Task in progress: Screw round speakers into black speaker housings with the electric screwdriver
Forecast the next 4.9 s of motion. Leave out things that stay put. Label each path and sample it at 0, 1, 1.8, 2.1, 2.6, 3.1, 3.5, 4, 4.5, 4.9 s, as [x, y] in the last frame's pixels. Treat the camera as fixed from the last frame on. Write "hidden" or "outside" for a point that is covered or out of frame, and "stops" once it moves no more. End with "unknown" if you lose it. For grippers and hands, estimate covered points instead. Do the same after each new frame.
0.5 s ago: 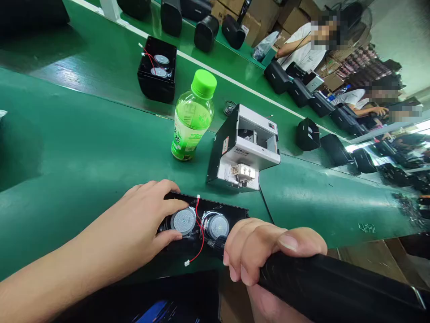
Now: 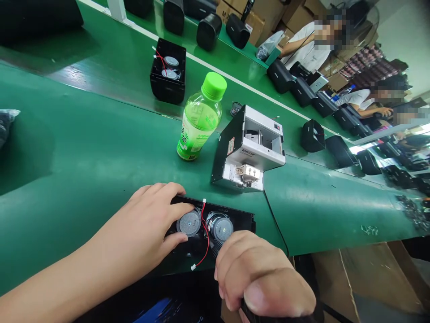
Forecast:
black electric screwdriver: [269, 310] [419, 161] [329, 179] [312, 178] [281, 185] [370, 192] outside [424, 242] [315, 258] [291, 269]

